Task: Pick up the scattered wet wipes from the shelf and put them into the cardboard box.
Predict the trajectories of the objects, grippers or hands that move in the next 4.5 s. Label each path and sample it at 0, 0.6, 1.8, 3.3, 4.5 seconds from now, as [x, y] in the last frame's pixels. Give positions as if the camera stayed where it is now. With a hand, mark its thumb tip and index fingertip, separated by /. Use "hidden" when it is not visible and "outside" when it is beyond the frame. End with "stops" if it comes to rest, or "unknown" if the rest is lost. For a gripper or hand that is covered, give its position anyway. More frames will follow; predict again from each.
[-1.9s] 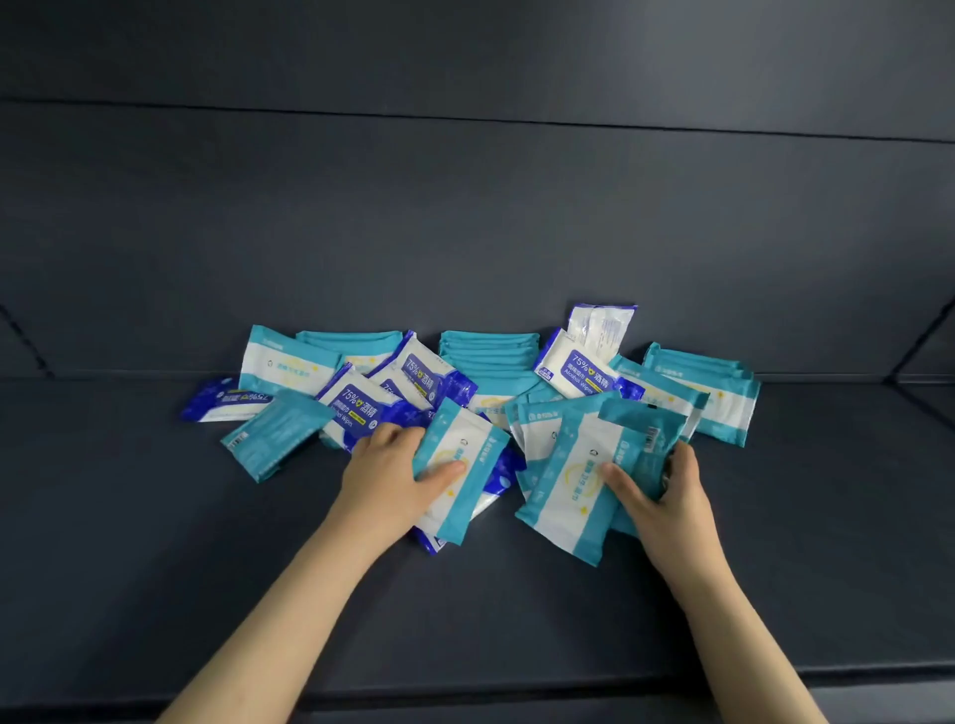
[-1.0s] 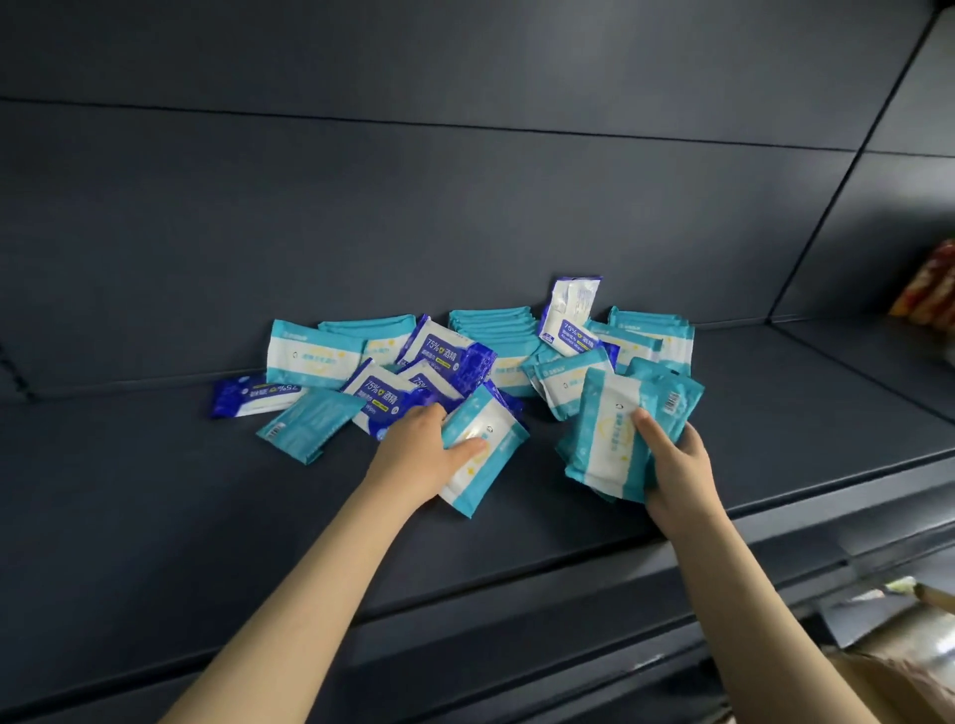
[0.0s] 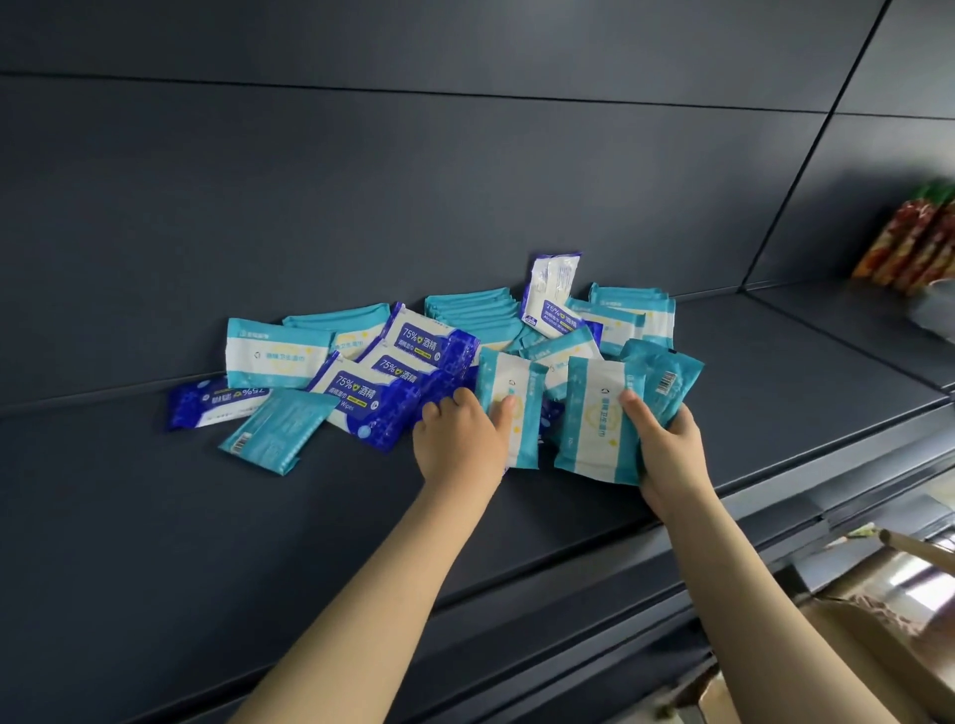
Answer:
bunch of teal and blue wipe packs: [510, 409] [507, 409] outside outside outside
bunch of teal wipe packs: [616, 415] [599, 411] outside outside outside
left hand: [509, 392]/[460, 401] [519, 405]/[505, 400] [924, 581]/[895, 566] outside [695, 677]/[680, 649]
right hand: [624, 391]/[634, 390] [609, 392]/[626, 386] outside outside outside/[926, 640]

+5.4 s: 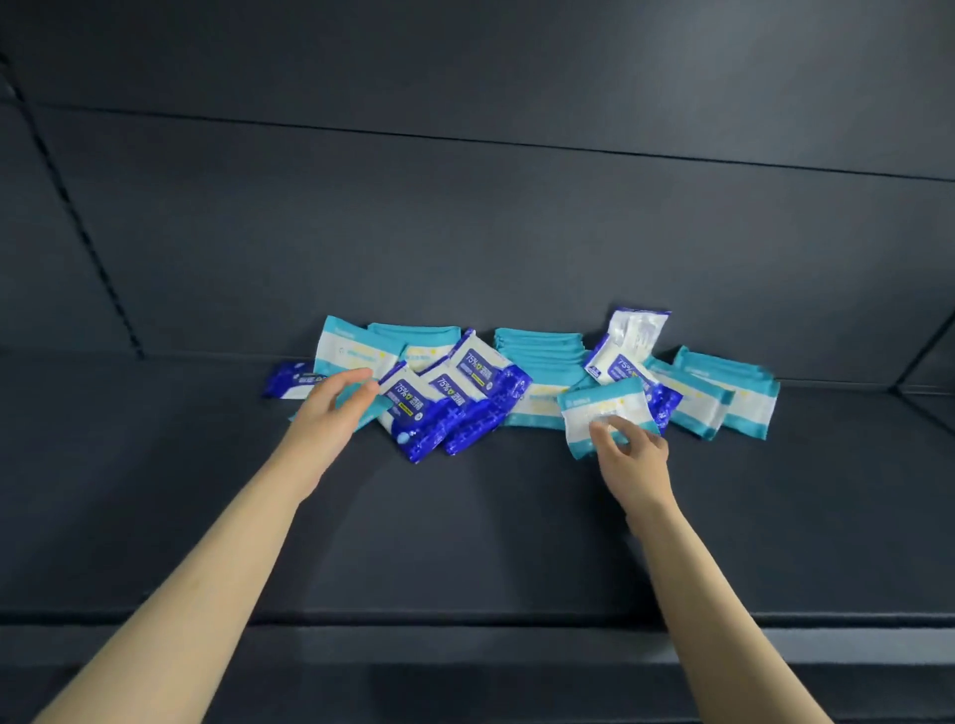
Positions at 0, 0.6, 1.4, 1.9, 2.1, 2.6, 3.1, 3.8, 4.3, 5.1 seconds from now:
small bunch of teal and blue wipe packs: [357, 351] [357, 351] [320, 360] [294, 367] [298, 376] [299, 390] [254, 365] [302, 416] [306, 413] outside
teal wipe pack with barcode: [332, 435] [322, 389] [315, 382] [285, 413] [285, 413] [285, 413] [285, 413] [286, 451] [293, 450] hidden
bunch of blue packs with a teal pack: [607, 415] [500, 434] [496, 413] [392, 421] [398, 421] [422, 412] [421, 409] [445, 384] [442, 385] outside
left hand: [374, 378]/[378, 368] [348, 403]/[343, 364] [354, 374]/[341, 353] [302, 355]/[298, 354] [307, 366]/[306, 360] [308, 393]/[308, 369] [274, 363]/[274, 366] [329, 422]/[317, 398] [337, 417]/[347, 392] outside
right hand: [597, 421]/[600, 413] [515, 426]/[543, 414] [536, 404]/[539, 392] [397, 414]/[440, 390] [402, 417]/[446, 393] [426, 407]/[456, 382] [425, 411]/[455, 383] [456, 389]/[488, 345] [445, 386]/[487, 343] outside

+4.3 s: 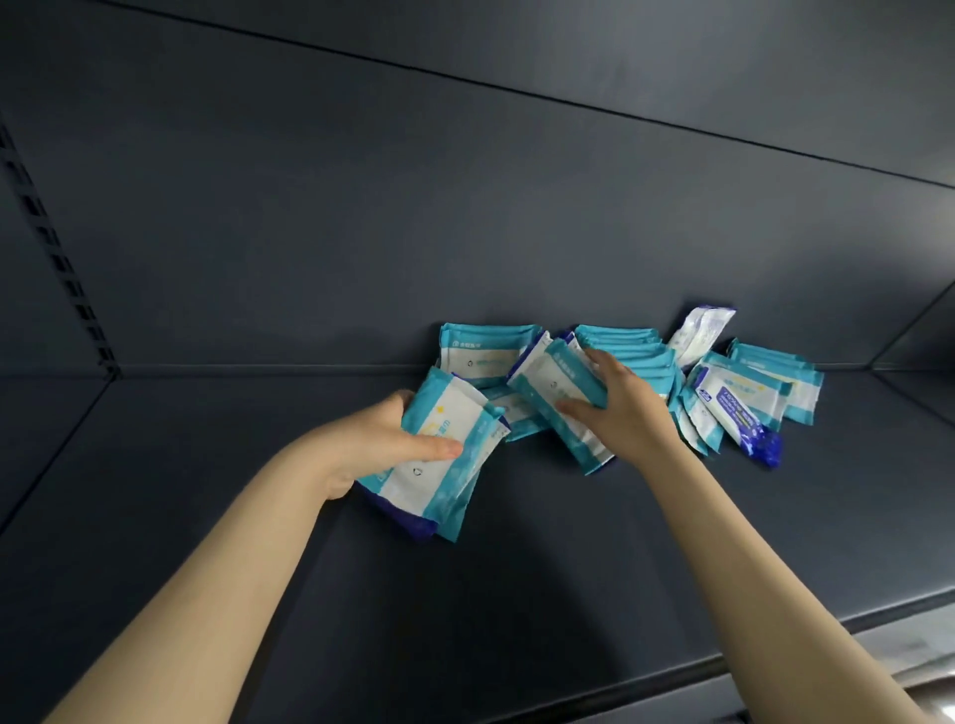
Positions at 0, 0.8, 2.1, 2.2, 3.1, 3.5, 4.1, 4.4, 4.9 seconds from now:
small bunch of teal and blue wipe packs: [434, 452] outside outside outside outside hidden hidden hidden hidden
bunch of blue packs with a teal pack: [564, 400] outside outside outside outside hidden hidden hidden hidden
bunch of blue and teal wipe packs: [737, 417] [737, 417] [737, 417] [737, 417] [737, 417] [737, 417] [737, 417] [728, 412] [700, 422]
left hand: [469, 452]/[445, 413] outside outside outside outside outside [724, 442]/[670, 419] [646, 418]/[612, 385] [634, 396]/[596, 353]
right hand: [556, 398]/[588, 346] outside outside outside outside outside [878, 430]/[837, 420] [752, 415]/[741, 409] [701, 407]/[726, 440]

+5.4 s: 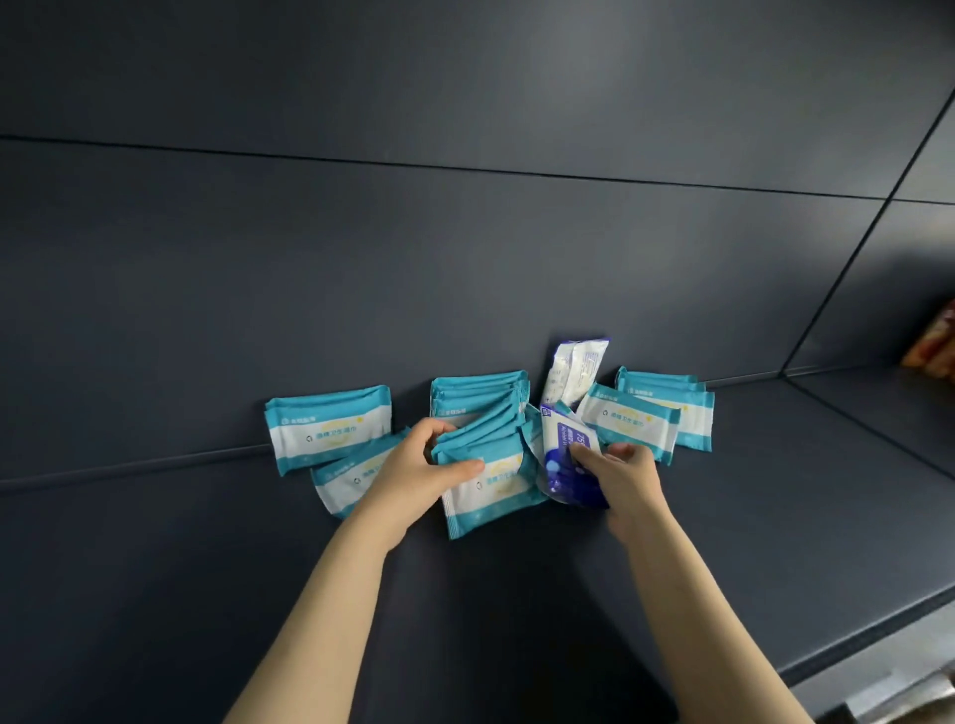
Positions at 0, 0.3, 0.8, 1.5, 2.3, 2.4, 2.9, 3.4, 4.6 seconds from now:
stack of teal wipe packs: [489, 475] [485, 502] [495, 510] [509, 525] [481, 491] [461, 474] [391, 521] outside outside
bunch of blue and teal wipe packs: [571, 455] [560, 455] [570, 452] [653, 424] [615, 425] [625, 408] [611, 501] outside outside
left hand: [484, 465]/[467, 435] [476, 492]/[467, 443] [502, 491]/[474, 458] [529, 522]/[484, 455] [504, 495]/[487, 477] [467, 461]/[449, 442] [367, 486]/[386, 488] outside outside
right hand: [566, 441]/[601, 447] [555, 446]/[585, 422] [556, 438]/[576, 431] [637, 405]/[640, 406] [596, 411]/[600, 400] [608, 393]/[612, 380] [610, 463]/[589, 470] outside outside

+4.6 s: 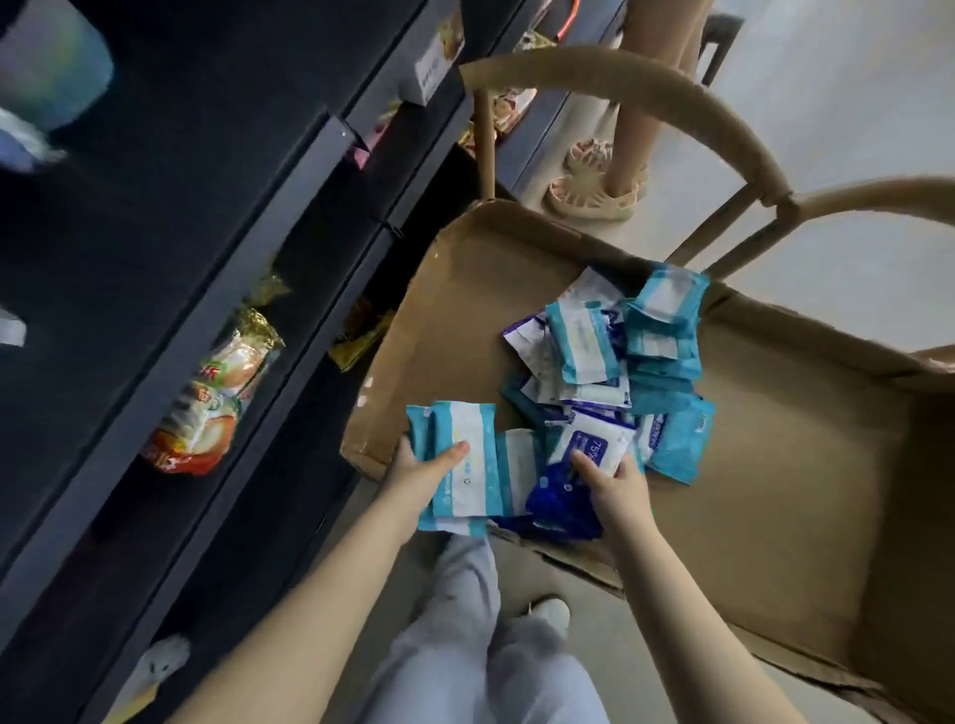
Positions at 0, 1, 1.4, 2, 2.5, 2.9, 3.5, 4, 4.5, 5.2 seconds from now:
stack of teal wipe packs: [455, 464] [451, 443] stops
bunch of blue and teal wipe packs: [579, 473] [508, 436] stops
left hand: [469, 443]/[441, 438] [375, 467]/[373, 451] unknown
right hand: [570, 449]/[581, 445] [545, 404]/[535, 394] unknown

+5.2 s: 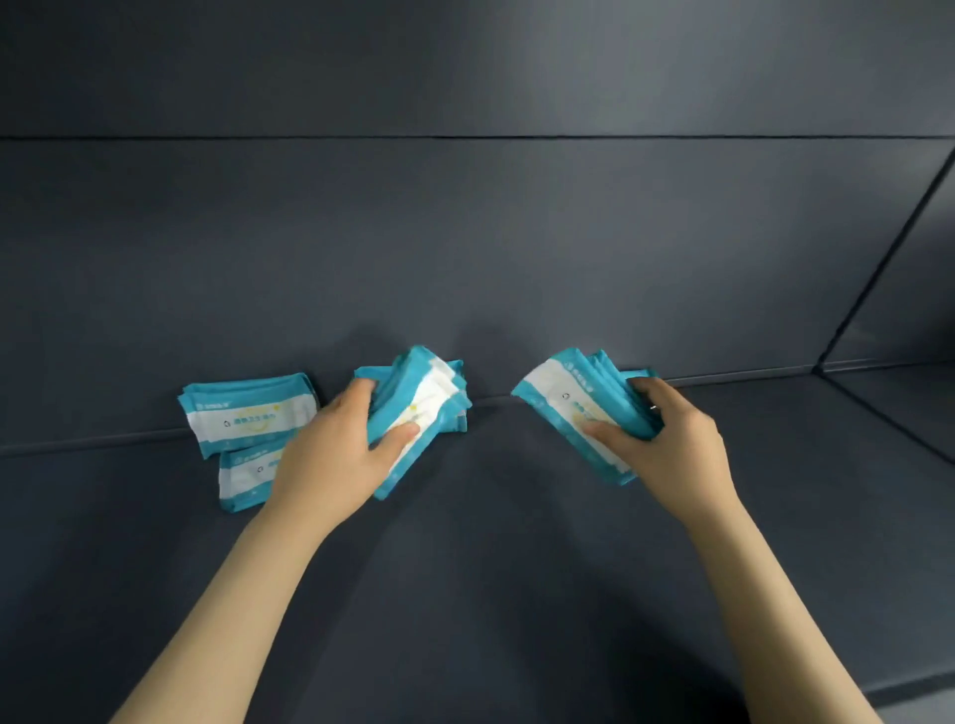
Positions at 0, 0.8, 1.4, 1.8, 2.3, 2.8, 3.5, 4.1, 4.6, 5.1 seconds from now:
stack of teal and white wipe packs: [415, 415] outside outside outside outside outside hidden hidden hidden hidden
stack of teal and white wipe packs: [588, 411] outside outside outside outside hidden hidden hidden hidden hidden
small stack of teal wipe packs: [249, 412] [249, 412] [249, 412] [249, 412] [249, 412] [249, 412] [249, 412] [249, 412] [264, 414] [272, 427]
small stack of teal wipe packs: [405, 396] [405, 396] [405, 396] [405, 396] [405, 396] [405, 396] [405, 396] [408, 399] [407, 403] [401, 417]
left hand: [412, 417]/[382, 401] outside outside outside outside outside [132, 564]/[185, 524] [298, 483]/[291, 449] [252, 400]/[244, 367] [270, 442]/[252, 403]
right hand: [586, 420]/[617, 394] outside outside outside outside outside [493, 582]/[473, 563] [407, 400]/[418, 368] [404, 410]/[422, 363] [390, 425]/[409, 387]

